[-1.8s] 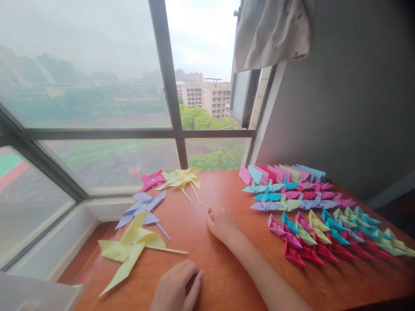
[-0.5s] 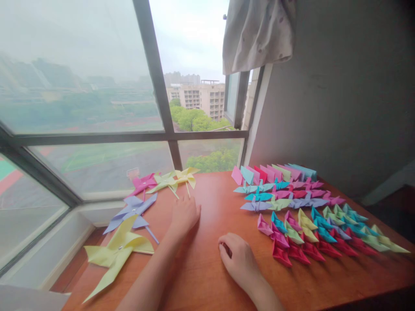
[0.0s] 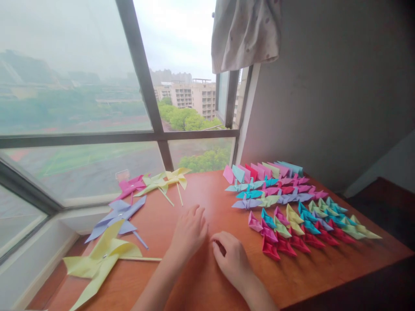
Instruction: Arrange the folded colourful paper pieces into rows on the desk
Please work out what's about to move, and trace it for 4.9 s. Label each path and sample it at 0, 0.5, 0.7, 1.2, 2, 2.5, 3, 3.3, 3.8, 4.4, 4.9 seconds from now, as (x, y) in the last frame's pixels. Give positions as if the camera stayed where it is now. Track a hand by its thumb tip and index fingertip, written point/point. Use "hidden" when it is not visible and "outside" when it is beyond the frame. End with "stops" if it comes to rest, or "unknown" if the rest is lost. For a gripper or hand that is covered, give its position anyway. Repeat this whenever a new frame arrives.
red paper boat: (271, 251) (271, 251) (271, 251) (271, 251) (270, 250) (270, 250) (270, 250) (269, 249) (229, 249) (177, 249) (171, 246)
red paper boat: (286, 247) (286, 247) (286, 247) (286, 247) (281, 248) (281, 248) (280, 247) (280, 247) (262, 253) hidden hidden
red paper boat: (300, 244) (300, 244) (300, 244) (297, 246) (294, 249) (294, 249) (294, 249) (294, 250) (273, 263) (223, 243) (187, 228)
blue paper boat: (268, 219) (268, 219) (268, 219) (268, 219) (266, 217) (265, 216) (265, 217) (265, 217) (247, 213) (213, 206) (213, 206)
blue paper boat: (310, 226) (310, 226) (310, 226) (307, 226) (302, 225) (296, 225) (296, 224) (294, 225) (273, 232) (177, 219) (191, 216)
yellow paper boat: (293, 215) (293, 215) (293, 215) (293, 215) (290, 213) (286, 212) (285, 212) (285, 213) hidden hidden (198, 206)
magenta paper boat: (255, 223) (255, 223) (255, 223) (257, 219) (256, 220) (256, 219) (256, 219) (255, 217) (250, 214) (243, 211) (243, 210)
light green paper boat: (281, 228) (281, 228) (281, 228) (281, 228) (278, 230) (278, 230) (277, 230) (277, 230) (257, 232) (166, 207) (166, 209)
magenta paper boat: (269, 233) (269, 233) (269, 233) (271, 231) (267, 232) (267, 231) (267, 231) (267, 231) hidden hidden (155, 220)
left hand: (204, 222)/(205, 211) (247, 263)/(243, 231) (264, 270)/(255, 228) (276, 263)/(267, 220) (274, 265)/(265, 219) (273, 264)/(265, 220) (273, 264)/(265, 220) (274, 265)/(264, 220) (253, 258)/(251, 221) (161, 212)/(157, 196) (182, 233)/(184, 224)
right hand: (218, 244)/(211, 245) (296, 256)/(291, 248) (316, 244)/(314, 234) (293, 233)/(290, 224) (297, 225)/(295, 216) (289, 225)/(287, 218) (288, 222)/(287, 216) (289, 224)/(284, 219) (266, 228)/(260, 226) (183, 198)/(183, 193) (234, 212)/(231, 207)

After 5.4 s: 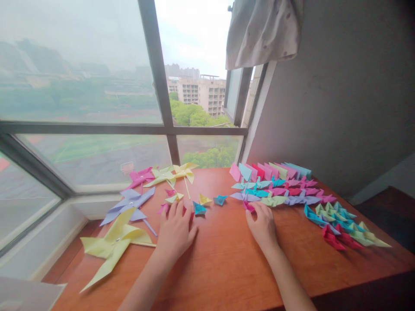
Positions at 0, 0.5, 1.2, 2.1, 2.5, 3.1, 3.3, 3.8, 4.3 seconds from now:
red paper boat: (186, 209) (178, 200) (182, 202) stops
yellow paper boat: (205, 200) (205, 200) (193, 201) (196, 197) stops
magenta paper boat: (249, 206) (243, 211) (199, 191) (180, 185) stops
light green paper boat: (174, 198) hidden hidden hidden (150, 192) stops
magenta paper boat: (165, 208) (158, 207) (149, 205) stops
lavender paper crane: (245, 197) (245, 197) (245, 197) (245, 197) (245, 197) (242, 195) (241, 194) (238, 193) (236, 197)
light green paper crane: (273, 200) (273, 200) (273, 200) (273, 200) (273, 200) (265, 200) (265, 200) (263, 198) (257, 199)
turquoise paper crane: (257, 193) (257, 193) (257, 193) (257, 193) (257, 193) (257, 193) (261, 191) (260, 191) (248, 191)
left hand: (195, 224)/(193, 207) (181, 199)/(173, 190) (182, 206)/(183, 201) (184, 201)/(185, 193) (223, 213)/(225, 197) (259, 205)/(252, 187) (260, 202)/(253, 185) (257, 199)/(254, 186) (243, 201)/(240, 185)
right hand: (250, 211)/(249, 205) (244, 217)/(242, 217) (198, 196)/(197, 186) (207, 214)/(202, 208) (277, 201)/(275, 194) (270, 195)/(270, 188) (271, 193)/(268, 188) (271, 190)/(265, 188) (262, 191)/(257, 190)

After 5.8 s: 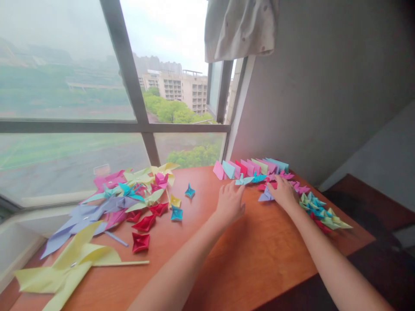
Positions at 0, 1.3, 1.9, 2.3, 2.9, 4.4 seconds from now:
pale blue paper crane: (244, 181) (231, 184) (172, 207) (111, 231) stops
lavender paper crane: (266, 196) (257, 189) (159, 215) stops
red paper boat: (308, 227) (308, 227) (308, 227) (308, 227) (308, 227) (221, 236)
blue paper boat: (292, 207) (292, 207) (292, 207) hidden hidden (211, 209)
left hand: (243, 204)/(244, 187) (233, 199)/(232, 182) (139, 229)/(137, 211) (221, 245)/(226, 219) (297, 250)/(292, 218) (217, 244)/(224, 215)
right hand: (269, 182)/(273, 176) (250, 178)/(251, 174) (175, 184)/(174, 181) (272, 196)/(270, 191) (314, 208)/(309, 202) (224, 216)/(216, 212)

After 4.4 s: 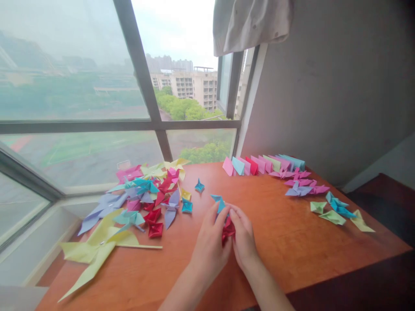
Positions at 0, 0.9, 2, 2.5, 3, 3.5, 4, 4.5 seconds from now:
blue paper boat: (200, 187) (200, 187) (196, 183) (183, 183) stops
red paper boat: (228, 229) (183, 251) stops
blue paper boat: (219, 203) (172, 222) stops
light green paper boat: (333, 218) (333, 218) (333, 218) (333, 218) (333, 218) (324, 225) (280, 221) (231, 219)
left hand: (224, 236)/(232, 209) (182, 258)/(185, 239) (219, 258)/(230, 250) (221, 258)/(230, 250) (224, 258)/(232, 249) (258, 260)/(264, 236) (289, 233)/(282, 203) (235, 221)/(238, 200)
right hand: (231, 210)/(224, 206) (232, 212)/(229, 209) (203, 190)/(198, 184) (252, 195)/(249, 188) (349, 202)/(344, 199) (321, 210)/(315, 204) (280, 209)/(278, 201) (244, 201)/(240, 197)

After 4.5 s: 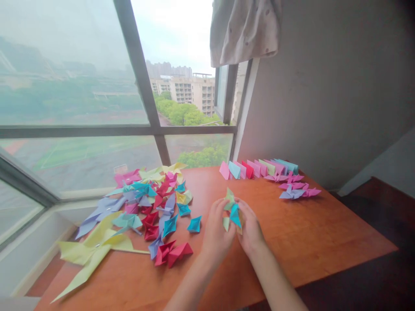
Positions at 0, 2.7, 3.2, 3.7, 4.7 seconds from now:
light green paper boat: (227, 222) (139, 261) stops
lavender paper crane: (292, 193) (300, 197) (297, 201) (298, 196) (161, 244)
pink paper crane: (294, 185) (298, 186) (295, 185) (292, 181) (146, 216)
right hand: (238, 204)/(235, 201) (307, 186)/(305, 188) (302, 185)/(300, 186) (301, 182)/(299, 183) (236, 186)/(235, 183)

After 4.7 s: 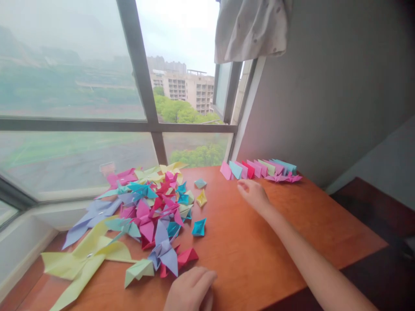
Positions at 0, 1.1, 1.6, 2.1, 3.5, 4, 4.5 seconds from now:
pink paper crane: (277, 178) (280, 179) (286, 180) (284, 181) (197, 195) stops
pink folded paper plane: (226, 169) (226, 169) (226, 169) (226, 169) (226, 169) (231, 170) (238, 171)
right hand: (240, 186)/(238, 184) (285, 176)/(285, 176) (294, 177)/(292, 178) (293, 180)/(290, 177) (234, 171)/(244, 165) (240, 173)/(239, 172) (249, 174)/(247, 175)

